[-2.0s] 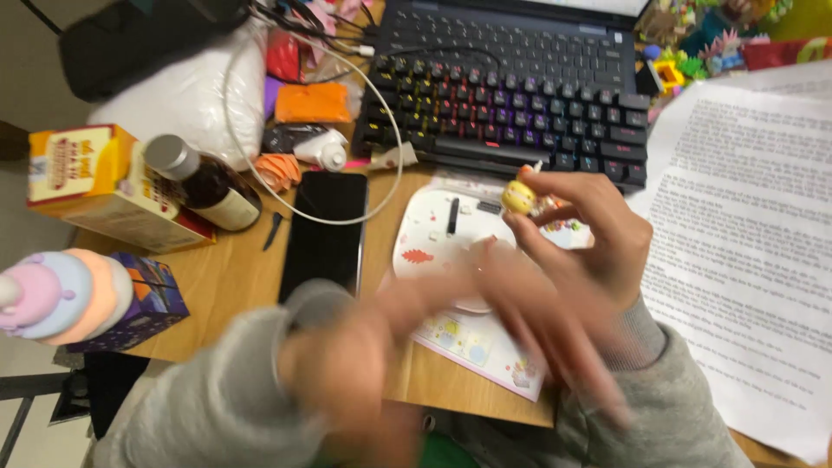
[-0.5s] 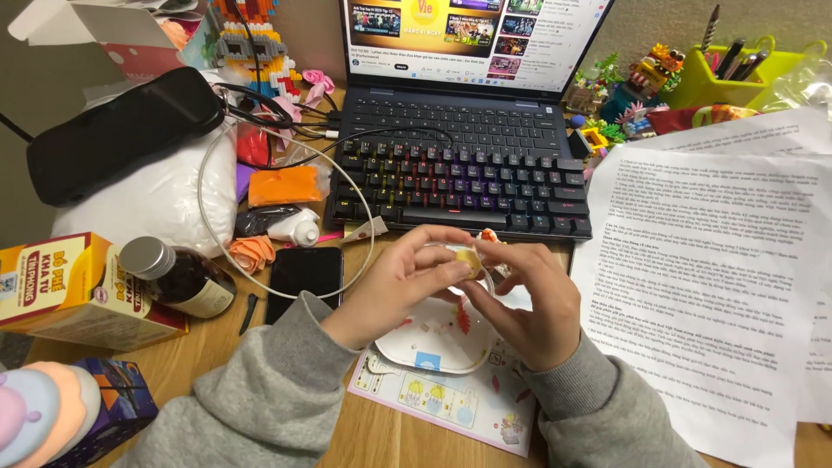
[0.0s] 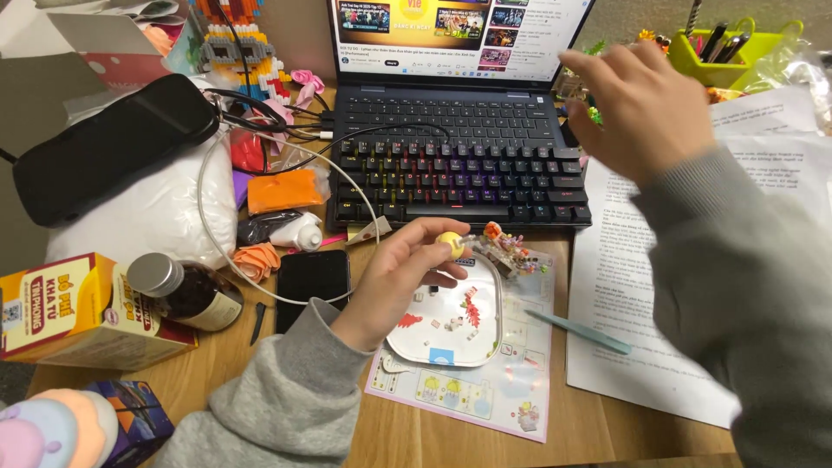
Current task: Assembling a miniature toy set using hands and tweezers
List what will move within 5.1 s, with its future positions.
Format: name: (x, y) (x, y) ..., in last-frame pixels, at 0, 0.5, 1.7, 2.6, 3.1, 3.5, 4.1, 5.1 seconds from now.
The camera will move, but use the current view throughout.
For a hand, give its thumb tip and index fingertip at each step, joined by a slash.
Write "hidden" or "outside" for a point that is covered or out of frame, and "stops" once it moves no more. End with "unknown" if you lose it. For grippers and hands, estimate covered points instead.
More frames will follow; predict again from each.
yellow round toy piece on a white stem: (450, 244) (446, 257) (440, 248) (443, 249) (452, 252) (495, 283) (589, 232) (587, 241)
left hand: (447, 245)/(466, 232) (439, 251)/(457, 241) (441, 245)/(466, 242) (446, 250)/(468, 244) (454, 252)/(470, 245) (489, 286)/(493, 260) (497, 267)/(500, 220) (469, 295)/(483, 258)
right hand: (575, 99)/(566, 55) (534, 78)/(489, 55) unknown

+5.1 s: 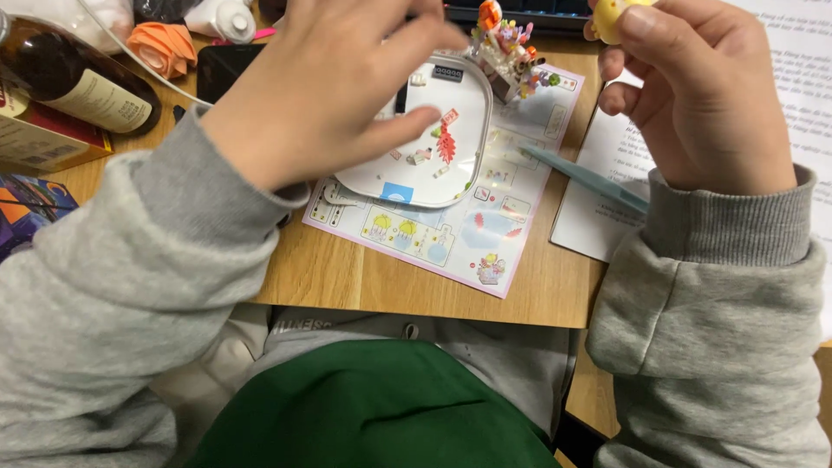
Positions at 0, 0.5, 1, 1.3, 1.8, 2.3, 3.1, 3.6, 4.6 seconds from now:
yellow round toy piece on a white stem: (621, 17) (622, 30) (639, 40) (638, 46) (618, 41) (618, 30) (602, 33) (596, 42) (553, 68)
white square tray of tiny bricks: (415, 130) (415, 130) (412, 128) (379, 117) (378, 103) (393, 115) stops
colorful miniature brick flower model: (507, 55) (507, 55) (507, 55) (507, 55) (507, 55) (507, 55) (512, 63) (530, 86) (515, 90)
left hand: (428, 110)/(447, 45) (368, 193)/(356, 167) (360, 180)/(339, 186) (337, 176)/(320, 179) (331, 159)/(311, 165) (369, 102)/(362, 78) (480, 64)/outside (508, 97)/(554, 32) (501, 115)/(518, 63)
right hand: (618, 20)/(605, 17) (632, 16)/(614, 33) (655, 15)/(619, 54) (650, 20)/(640, 50) (615, 46)/(596, 27) (617, 39)/(603, 19) (604, 39)/outside (597, 43)/(600, 3) (548, 74)/(567, 38)

